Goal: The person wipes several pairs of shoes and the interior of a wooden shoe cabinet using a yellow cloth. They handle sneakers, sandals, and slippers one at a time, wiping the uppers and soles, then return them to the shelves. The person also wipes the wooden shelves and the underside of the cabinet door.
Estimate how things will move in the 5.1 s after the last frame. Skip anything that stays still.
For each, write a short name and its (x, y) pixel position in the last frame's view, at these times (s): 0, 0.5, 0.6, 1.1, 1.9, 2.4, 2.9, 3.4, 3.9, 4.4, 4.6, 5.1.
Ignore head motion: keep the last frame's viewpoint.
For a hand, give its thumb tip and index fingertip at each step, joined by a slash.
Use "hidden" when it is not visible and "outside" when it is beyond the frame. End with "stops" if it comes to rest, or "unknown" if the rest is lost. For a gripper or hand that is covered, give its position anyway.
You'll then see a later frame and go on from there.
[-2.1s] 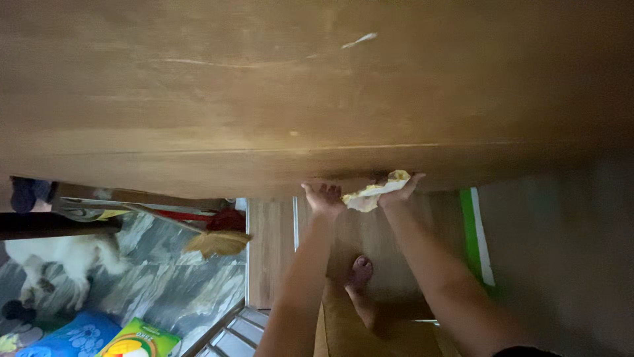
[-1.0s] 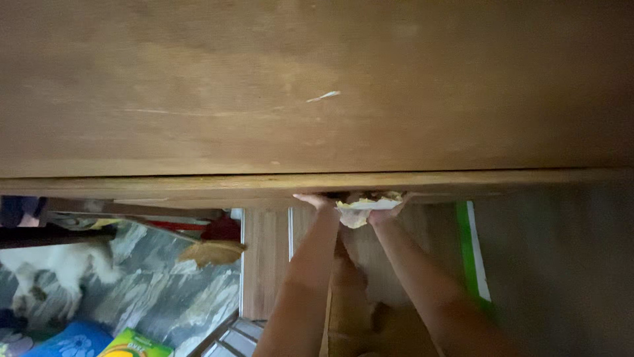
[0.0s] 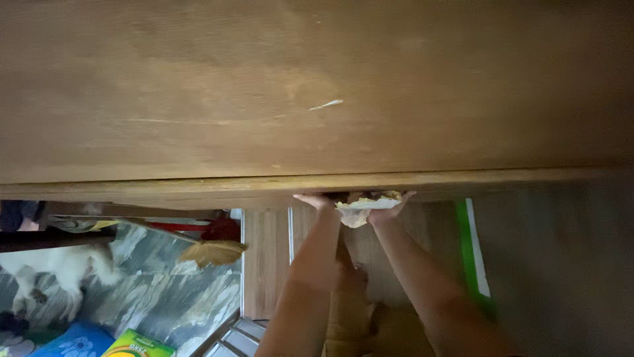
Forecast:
yellow and white cloth: (367, 207) (364, 204) (363, 202) (365, 209) hidden hidden (357, 336) (341, 321) (340, 307) (332, 304) stops
wooden tilt-out cabinet door with shoe rack: (317, 186) (318, 184) (318, 183) (318, 189) (313, 242) (303, 265) (294, 269) (293, 274) (294, 268) (292, 267) (286, 272) (296, 270)
left hand: (290, 195)/(312, 168) (292, 190)/(306, 165) (292, 193)/(305, 165) (294, 188)/(307, 163) (314, 212)/(327, 201) (345, 272)/(353, 262) (322, 270)/(318, 262) (322, 270)/(332, 269) (324, 274)/(330, 274) (312, 254)/(314, 246) (305, 226)/(311, 221) (305, 211)/(314, 211)
right hand: (419, 188)/(394, 167) (418, 188)/(391, 170) (419, 186)/(389, 163) (417, 192)/(389, 170) (385, 188)/(364, 184) (370, 204)/(358, 212) (351, 271)/(348, 296) (342, 275)/(334, 279) (346, 268)/(335, 272) (347, 268)/(342, 264) (353, 260)/(347, 260) (357, 263)/(350, 264)

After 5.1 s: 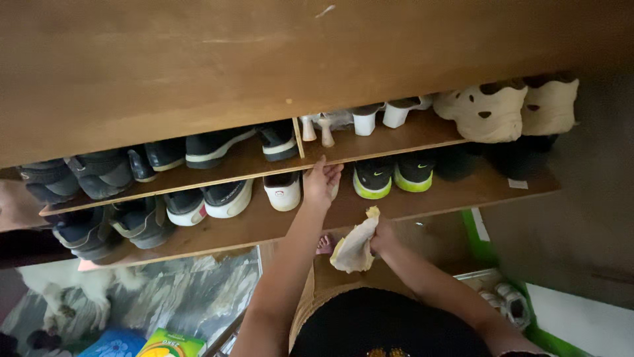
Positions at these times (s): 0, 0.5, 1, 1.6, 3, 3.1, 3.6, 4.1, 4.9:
yellow and white cloth: (356, 245) (360, 242) (367, 242) (370, 239) (356, 236) (358, 226) (346, 196) (353, 209) (365, 235)
wooden tilt-out cabinet door with shoe rack: (317, 218) (314, 216) (317, 199) (305, 173) (302, 178) (304, 176) (302, 164) (298, 169) (322, 195)
left hand: (322, 158)/(330, 159) (351, 206)/(355, 194) (338, 206)/(345, 190) (329, 179)/(334, 167) (333, 187)/(341, 171) (336, 187)/(341, 171) (343, 168)/(351, 152) (341, 166)/(350, 152) (347, 202)/(352, 195)
right hand: (371, 208)/(365, 210) (377, 206)/(370, 210) (363, 205)/(369, 205) (359, 212)/(361, 206) (343, 202)/(342, 192) (348, 195)/(346, 190) (336, 158)/(333, 154) (332, 161)/(329, 154) (368, 189)/(367, 211)

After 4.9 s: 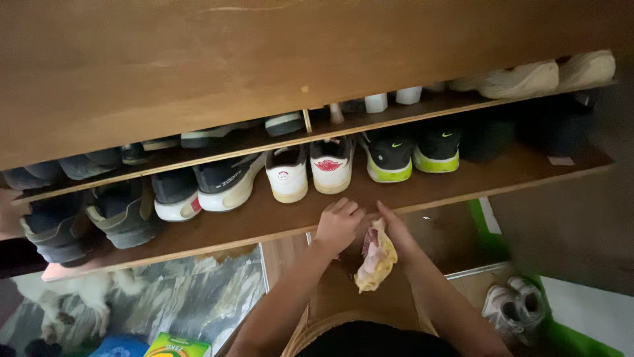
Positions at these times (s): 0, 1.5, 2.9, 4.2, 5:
yellow and white cloth: (375, 258) (363, 251) (360, 239) (387, 230) (367, 233)
wooden tilt-out cabinet door with shoe rack: (327, 211) (329, 213) (321, 194) (320, 203) (305, 214)
left hand: (356, 220)/(361, 212) (341, 210)/(350, 217) (330, 192)/(330, 197) (340, 201)/(346, 202) (330, 214)/(340, 215)
right hand: (379, 205)/(377, 230) (372, 207)/(364, 208) (367, 187)/(364, 196) (407, 184)/(400, 188) (387, 200)/(378, 201)

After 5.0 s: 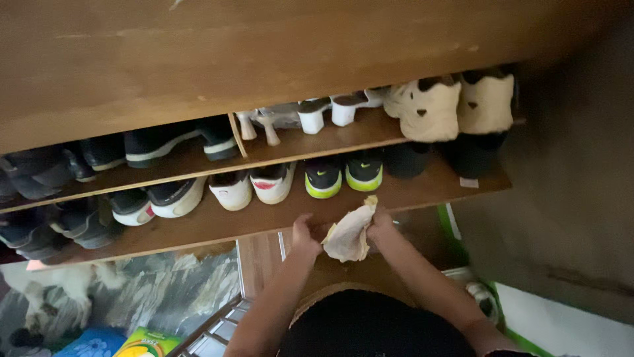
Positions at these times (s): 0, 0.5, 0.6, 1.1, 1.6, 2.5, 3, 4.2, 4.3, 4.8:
yellow and white cloth: (349, 234) (350, 235) (350, 236) (352, 238) (353, 240) (374, 253) (371, 244) (461, 200) (459, 201) (442, 233)
wooden tilt-out cabinet door with shoe rack: (287, 215) (285, 224) (285, 225) (283, 228) (291, 225) (298, 220) (292, 229) (292, 226) (292, 228) (301, 230)
pair of beige clogs: (456, 106) (456, 106) (456, 106) (456, 106) (456, 106) (456, 106) (456, 106) (558, 105) (558, 106) (564, 123)
left hand: (311, 216)/(322, 216) (315, 219)/(324, 221) (315, 219)/(323, 220) (336, 199)/(337, 202) (344, 173)/(352, 176) (337, 175)/(339, 175) (330, 177)/(332, 177) (335, 182)/(332, 183) (335, 183)/(332, 183) (372, 192)/(379, 192)
right hand: (368, 202)/(359, 204) (365, 205)/(358, 207) (365, 205)/(357, 207) (364, 207)/(357, 208) (365, 209)/(358, 210) (367, 215)/(365, 213) (369, 208)/(367, 205) (433, 171)/(464, 142) (434, 171)/(464, 147) (430, 196)/(461, 182)

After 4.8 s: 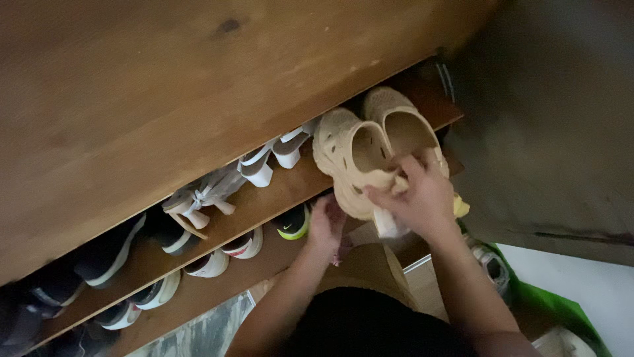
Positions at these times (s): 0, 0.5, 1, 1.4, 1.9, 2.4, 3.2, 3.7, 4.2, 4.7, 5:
yellow and white cloth: (391, 223) (410, 250) (444, 272) (443, 284) (420, 284) (398, 274) (397, 267) (394, 267) (382, 265) (385, 250) (380, 244)
wooden tilt-out cabinet door with shoe rack: (272, 258) (272, 267) (290, 270) (301, 264) (313, 249) (324, 243) (327, 239) (330, 237) (325, 237) (321, 240) (308, 252)
pair of beige clogs: (379, 151) (414, 165) (477, 201) (474, 230) (444, 245) (417, 241) (422, 240) (417, 241) (414, 231) stops
left hand: (328, 194)/(336, 191) (363, 195)/(368, 191) (375, 231)/(382, 207) (371, 222)/(383, 202) (370, 220)/(386, 197) (376, 215)/(391, 195) (379, 219)/(397, 207) (382, 218)/(397, 207) (379, 218)/(395, 205) (381, 214)/(397, 194) (383, 207)/(396, 188)
right hand: (368, 191)/(394, 166) (400, 221)/(431, 207) (449, 246)/(479, 242) (448, 259)/(474, 260) (417, 256)/(438, 258) (397, 245)/(411, 249) (399, 244)/(408, 250) (400, 244)/(406, 247) (381, 242)/(383, 238) (386, 217)/(392, 207) (390, 212)/(389, 205)

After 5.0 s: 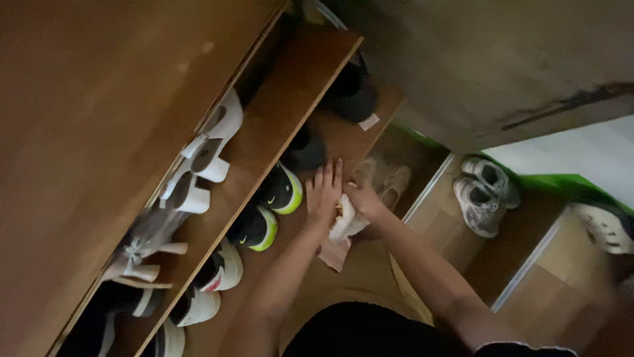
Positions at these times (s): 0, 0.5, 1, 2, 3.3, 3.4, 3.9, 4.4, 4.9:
yellow and white cloth: (346, 218) (367, 195) (375, 126) (424, 239) (368, 283) (364, 285) (359, 291) (339, 267) (333, 251)
wooden tilt-out cabinet door with shoe rack: (272, 260) (261, 259) (256, 248) (275, 249) (306, 224) (305, 223) (306, 221) (297, 234) (286, 247)
pair of black shoes: (328, 121) (328, 121) (325, 104) (435, 157) (374, 246) (373, 246) (370, 227) stops
left hand: (334, 180)/(338, 156) (329, 188)/(329, 166) (326, 186)/(328, 164) (337, 197)/(335, 185) (348, 202)/(350, 197) (351, 199)/(350, 197) (351, 197)/(350, 194) (353, 197)/(353, 193) (320, 228)/(325, 208)
right hand: (343, 183)/(342, 174) (353, 165)/(356, 158) (347, 110)/(325, 79) (423, 214)/(441, 201) (362, 259)/(369, 249) (362, 259)/(370, 249) (358, 261)/(360, 257) (327, 240)/(327, 221) (326, 213)/(326, 211)

